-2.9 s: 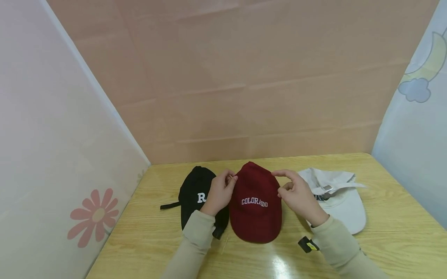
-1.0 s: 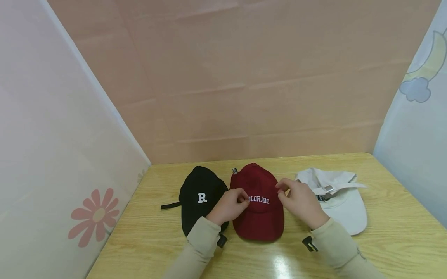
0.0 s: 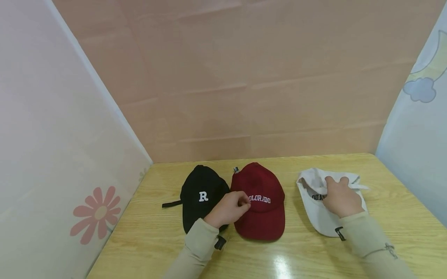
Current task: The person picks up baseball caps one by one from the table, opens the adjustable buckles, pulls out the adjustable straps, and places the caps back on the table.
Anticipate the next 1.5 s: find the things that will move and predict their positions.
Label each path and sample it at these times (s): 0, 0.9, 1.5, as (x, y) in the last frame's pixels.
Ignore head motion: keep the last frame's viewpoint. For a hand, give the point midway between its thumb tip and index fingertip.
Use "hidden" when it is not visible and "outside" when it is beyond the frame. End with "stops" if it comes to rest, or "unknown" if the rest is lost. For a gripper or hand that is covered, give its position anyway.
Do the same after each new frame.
white baseball cap: (332, 200) (317, 206) (305, 212)
right hand: (336, 191) (331, 178) (316, 176)

